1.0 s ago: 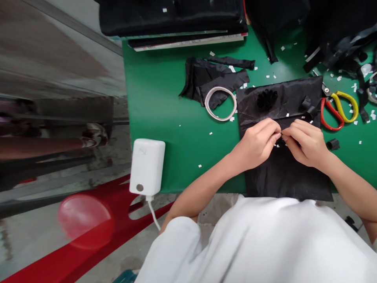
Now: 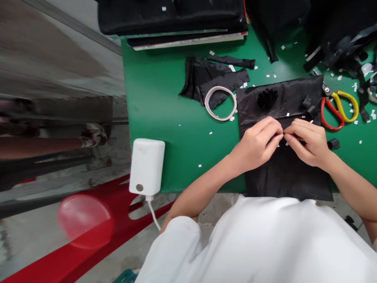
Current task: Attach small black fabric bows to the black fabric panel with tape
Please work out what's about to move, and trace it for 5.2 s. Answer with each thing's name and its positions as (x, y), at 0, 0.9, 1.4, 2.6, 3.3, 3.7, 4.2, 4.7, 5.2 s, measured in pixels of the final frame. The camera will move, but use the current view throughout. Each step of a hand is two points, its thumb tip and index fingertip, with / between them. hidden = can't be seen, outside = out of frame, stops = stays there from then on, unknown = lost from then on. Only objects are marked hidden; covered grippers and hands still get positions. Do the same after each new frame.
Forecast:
looped black fabric bow strip: (283, 139) (284, 140) (285, 140) (286, 145) (288, 143) (291, 130) (287, 133) (286, 133) (280, 129)
left hand: (281, 136)/(281, 141) (282, 136)/(284, 140) (282, 137)/(283, 141) (271, 137)/(278, 146) (288, 141)/(284, 141) (283, 133)/(281, 134) (287, 128)/(281, 130) (287, 135)/(282, 131) (283, 132)/(272, 123)
right hand: (285, 135)/(284, 143) (286, 134)/(286, 143) (287, 135)/(288, 144) (290, 142)/(296, 151) (292, 138)/(296, 147) (297, 123)/(298, 135) (291, 128)/(292, 137) (288, 131)/(291, 138) (306, 112)/(303, 117)

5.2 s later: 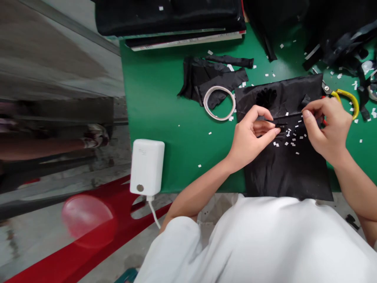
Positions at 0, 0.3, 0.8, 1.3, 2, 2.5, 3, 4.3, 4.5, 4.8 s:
looped black fabric bow strip: (279, 128) (282, 131) (282, 131) (283, 129) (286, 131) (285, 139) (282, 139) stops
left hand: (281, 131)/(271, 123) (282, 131)/(275, 131) (282, 130)/(279, 130) (275, 131)/(282, 132) (271, 134)/(284, 132) (275, 131)/(284, 129) (276, 132)/(283, 131) (277, 134)/(280, 130) (278, 136)/(279, 131) (278, 137)/(278, 132)
right hand: (305, 111)/(302, 116) (301, 108)/(305, 97) (308, 104)/(306, 102) (296, 120)/(291, 118) (285, 129)/(284, 126) (289, 150)/(291, 148) (284, 136)/(286, 142) (284, 134)/(288, 141) (285, 133)/(291, 144) (283, 136)/(292, 147)

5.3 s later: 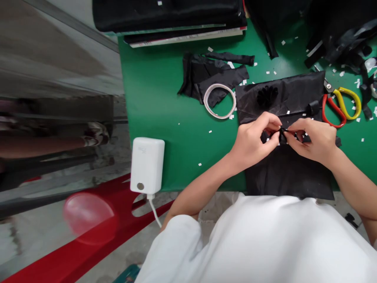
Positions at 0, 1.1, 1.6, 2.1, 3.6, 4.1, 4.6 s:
looped black fabric bow strip: (283, 134) (287, 130) (291, 130) (291, 130) (287, 127) (292, 129) (291, 126)
left hand: (275, 135)/(280, 129) (278, 137)/(288, 122) (284, 134)/(286, 123) (286, 135)/(282, 121) (295, 137)/(280, 125) (293, 135)/(283, 130) (289, 129)/(277, 124)
right hand: (286, 131)/(287, 134) (291, 136)/(293, 143) (289, 142)/(291, 141) (287, 142)/(291, 140) (288, 135)/(289, 139) (288, 135)/(299, 146) (282, 140)/(295, 135)

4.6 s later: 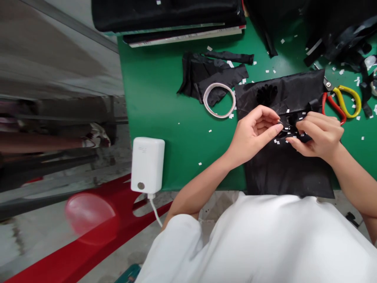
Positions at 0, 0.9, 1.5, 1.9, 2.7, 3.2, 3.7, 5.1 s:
white tape roll: (219, 100) (219, 100) (219, 100) (219, 100) (219, 98) (224, 86) (227, 77) (265, 103)
red and yellow handled scissors: (338, 98) (338, 98) (338, 98) (338, 98) (335, 96) (346, 89) (322, 100) (304, 116)
left hand: (289, 127)/(277, 122) (293, 137)/(279, 124) (276, 128)/(278, 122) (273, 128)/(277, 120) (229, 113)/(232, 111) (228, 100)/(228, 80) (240, 94)/(237, 81) (265, 121)/(271, 112)
right hand: (282, 139)/(294, 134) (297, 123)/(291, 124) (291, 124)/(287, 123) (298, 119)/(291, 115) (334, 114)/(349, 97) (337, 111)/(352, 99) (312, 114)/(327, 107) (296, 122)/(303, 117)

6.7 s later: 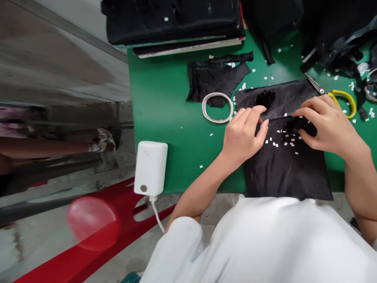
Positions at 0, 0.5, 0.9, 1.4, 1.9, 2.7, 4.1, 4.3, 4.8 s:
looped black fabric bow strip: (293, 123) (284, 130) (280, 119) (284, 122) (283, 127) (286, 129) (282, 129) stops
left hand: (265, 121)/(266, 112) (282, 137)/(283, 124) (278, 129)/(268, 118) (284, 136)/(270, 117) (277, 130)/(276, 122) (280, 130)/(281, 131) (283, 130)/(279, 129) (282, 130)/(280, 129) (283, 134)/(280, 131)
right hand: (301, 128)/(293, 119) (286, 133)/(281, 128) (284, 135)/(291, 107) (284, 128)/(287, 125) (287, 126)/(288, 126) (286, 128)/(288, 126) (284, 130)/(283, 129) (285, 131)/(283, 131) (286, 133)/(284, 139)

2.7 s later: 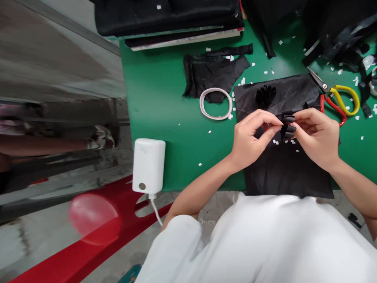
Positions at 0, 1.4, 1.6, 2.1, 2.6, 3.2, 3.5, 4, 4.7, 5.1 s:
left hand: (281, 127)/(282, 128) (283, 127)/(280, 126) (283, 127)/(280, 126) (284, 131)/(280, 128) (289, 132)/(281, 124) (281, 130)/(279, 129) (286, 131)/(279, 129) (283, 132)/(279, 130) (286, 132)/(278, 131) (281, 132)/(280, 133)
right hand: (287, 125)/(289, 123) (285, 127)/(283, 126) (285, 128)/(284, 129) (286, 131)/(284, 137) (285, 132)/(288, 143) (286, 129)/(294, 134) (285, 131)/(292, 131) (286, 129)/(290, 132) (284, 130)/(284, 134) (284, 130)/(282, 135)

